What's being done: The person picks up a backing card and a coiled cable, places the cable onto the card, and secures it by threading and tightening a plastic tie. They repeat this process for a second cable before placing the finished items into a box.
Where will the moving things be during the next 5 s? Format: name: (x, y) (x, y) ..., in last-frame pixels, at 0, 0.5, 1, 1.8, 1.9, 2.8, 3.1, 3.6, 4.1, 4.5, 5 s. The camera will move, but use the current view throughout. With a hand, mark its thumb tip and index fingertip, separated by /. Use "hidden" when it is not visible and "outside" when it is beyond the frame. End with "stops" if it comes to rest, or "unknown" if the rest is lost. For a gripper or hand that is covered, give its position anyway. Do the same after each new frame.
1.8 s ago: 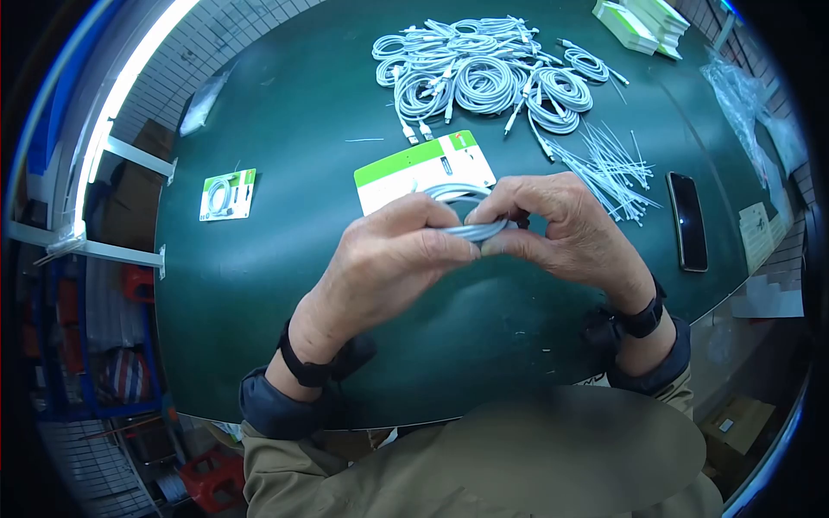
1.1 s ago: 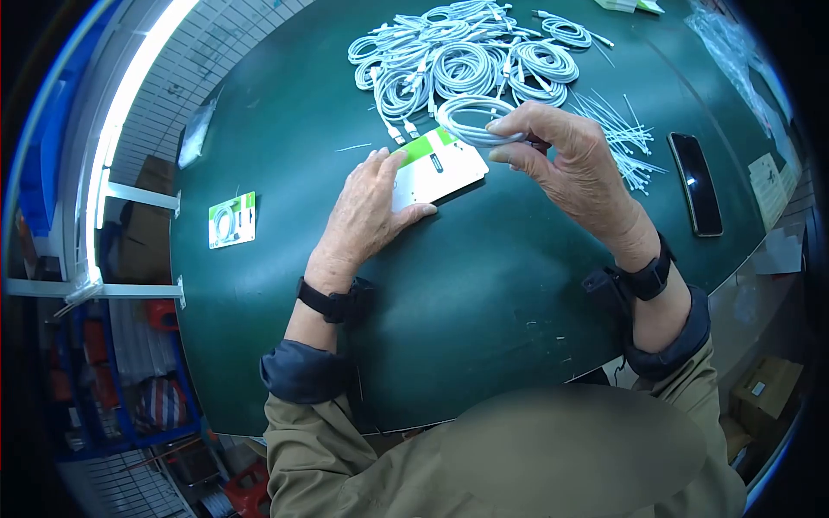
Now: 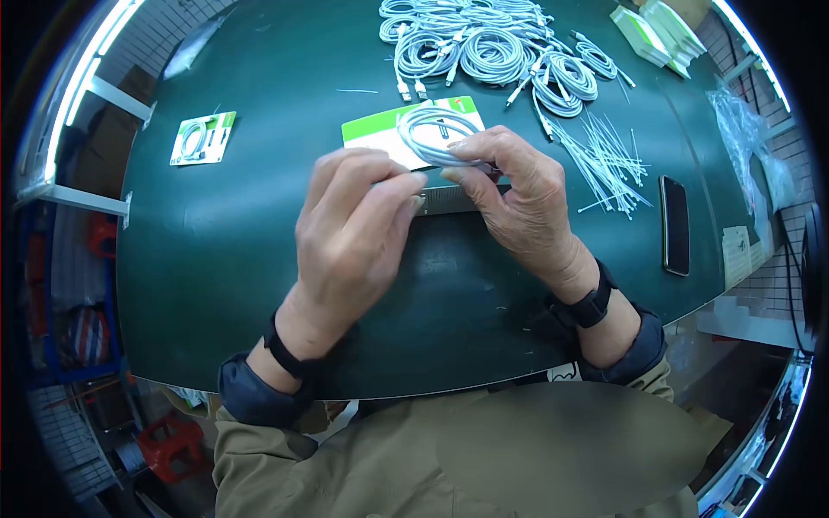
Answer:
coiled white USB cable: (442, 136) (411, 186) (434, 157) (408, 193) (409, 196) (412, 198) (397, 184) (381, 175) (382, 173) (382, 173) (391, 195)
green and white backing card: (421, 199) (392, 234) (421, 178) (403, 218) (405, 221) (408, 223) (403, 202) (396, 186) (403, 184) stops
left hand: (409, 207)/(416, 190) (380, 236)/(406, 227) (418, 205)/(437, 191) (399, 190)/(405, 179) (399, 193)/(408, 184) (411, 206)/(408, 190) (387, 184)/(385, 165) (372, 175)/(364, 156) (375, 174)/(366, 157) (377, 173)/(368, 157) (372, 199)/(357, 173)
right hand: (454, 174)/(459, 155) (436, 227)/(431, 210) (454, 204)/(448, 185) (424, 241)/(412, 219) (427, 244)/(412, 219) (429, 243)/(419, 224) (441, 225)/(431, 199) (583, 177)/(592, 162) (585, 155)/(584, 152) (580, 152)/(591, 147) (616, 111)/(631, 122)

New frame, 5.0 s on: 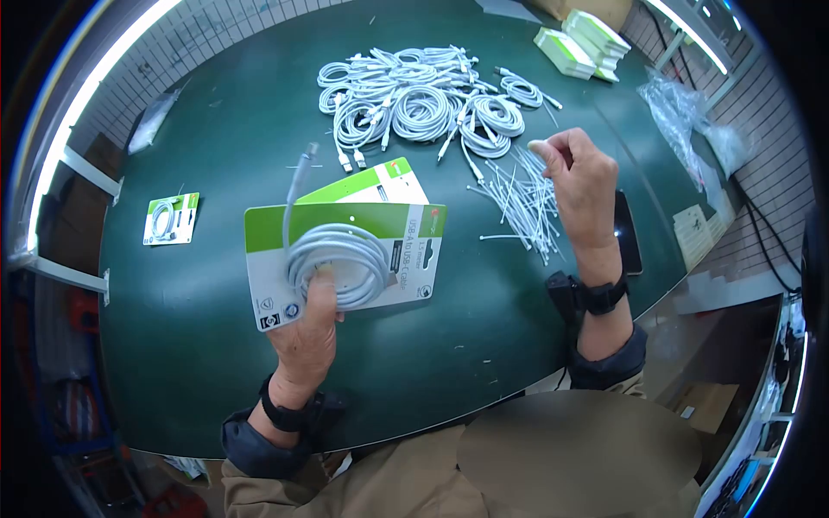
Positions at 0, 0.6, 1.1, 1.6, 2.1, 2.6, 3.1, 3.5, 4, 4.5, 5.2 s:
coiled white USB cable: (339, 267) (401, 332) (435, 343) hidden hidden hidden hidden hidden (311, 222) (343, 229) (351, 231)
green and white backing card: (350, 259) (382, 318) (394, 333) (427, 365) (431, 372) (430, 369) (430, 368) (428, 370) (327, 220) (347, 226) (350, 231)
white plastic zip tie: (544, 145) (420, 225) (436, 231) (431, 240) (398, 288) (390, 292) (397, 318) (409, 325) (344, 298) (370, 301) (380, 297)
left hand: (324, 273)/(309, 251) (375, 325)/(371, 296) (389, 338)/(392, 308) (405, 382)/(424, 356) (406, 397)/(434, 370) (403, 393)/(434, 365) (411, 389)/(431, 361) (415, 374)/(423, 344) (302, 230)/(304, 224) (330, 241)/(328, 229) (341, 247)/(319, 223)
right hand: (532, 145)/(549, 151) (413, 203)/(414, 200) (420, 210)/(429, 211) (435, 218)/(430, 211) (409, 263)/(406, 253) (403, 273)/(401, 257) (406, 314)/(408, 304) (417, 329)/(409, 317) (396, 278)/(377, 272) (391, 303)/(367, 292) (378, 280)/(370, 276)

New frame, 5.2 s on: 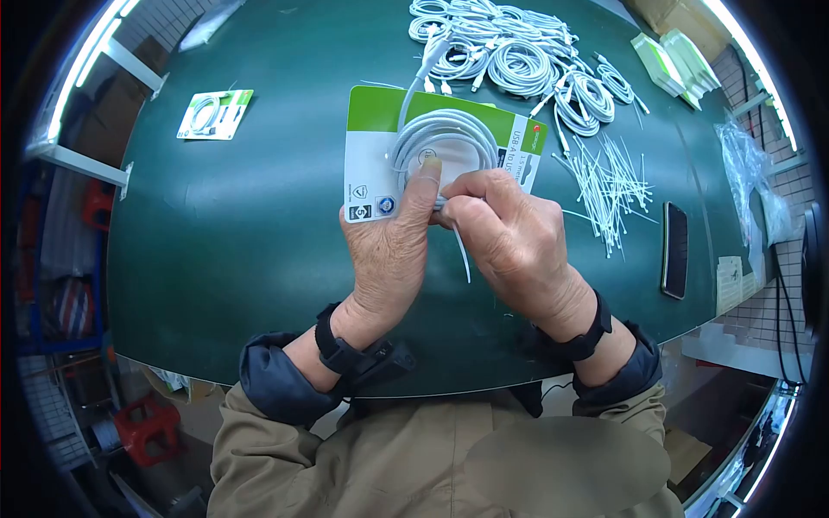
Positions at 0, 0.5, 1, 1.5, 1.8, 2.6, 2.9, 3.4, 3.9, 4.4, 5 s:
coiled white USB cable: (446, 155) (449, 146) (445, 146) (462, 156) (465, 159) (458, 160) (467, 162) (461, 164) (459, 162) (458, 162) (466, 163)
green and white backing card: (444, 155) (446, 149) (441, 148) (460, 158) (462, 159) (461, 160) (465, 162) (452, 160) stops
white plastic zip tie: (459, 238) (466, 247) (460, 262) (483, 205) (494, 203) (481, 176) (463, 214) (467, 234) stops
left hand: (431, 169)/(406, 138) (438, 165)/(408, 127) (436, 165)/(411, 126) (446, 166)/(434, 144) (451, 168)/(441, 145) (451, 171)/(447, 150) (457, 178)/(451, 159) (452, 176)/(443, 154) (451, 177)/(440, 152) (455, 178)/(446, 158) (459, 190)/(452, 165)
right hand: (459, 219)/(456, 211) (461, 228)/(465, 220) (452, 245)/(458, 238) (462, 212)/(497, 200) (474, 209)/(507, 198) (482, 192)/(480, 172) (487, 228)/(468, 197) (489, 241)/(476, 222) (479, 225)/(476, 209) (475, 221)/(475, 208) (481, 213)/(476, 200)

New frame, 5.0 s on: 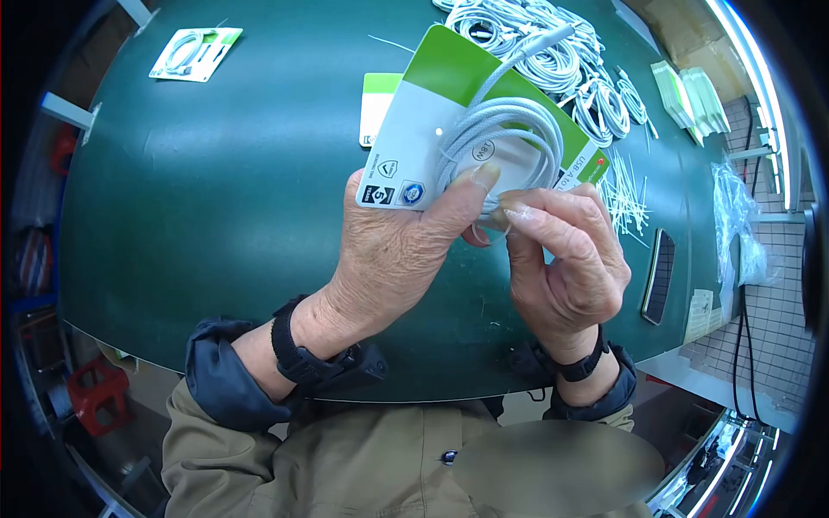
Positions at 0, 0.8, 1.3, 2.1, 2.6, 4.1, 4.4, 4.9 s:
coiled white USB cable: (501, 153) (495, 152) (517, 197) (520, 217) (531, 199) hidden hidden hidden
green and white backing card: (482, 140) (490, 148) (528, 192) (530, 211) (548, 197) (489, 322) (489, 314) (467, 295)
white plastic zip tie: (490, 238) (477, 221) (482, 255) (474, 263) hidden (508, 228) (533, 228) (548, 246)
left hand: (490, 184)/(481, 151) (478, 169)/(481, 153) (504, 202)/(503, 160) (507, 217)/(505, 174) (514, 204)/(520, 183) (488, 305)/(492, 286) (494, 298)/(498, 281) (489, 270)/(478, 250)
right hand: (503, 214)/(513, 202) (505, 213)/(511, 201) (573, 235)/(554, 203) (547, 256)/(530, 235) (510, 221)/(506, 203) (521, 183)/(515, 195) (559, 185)/(540, 198) (581, 229)/(561, 238)

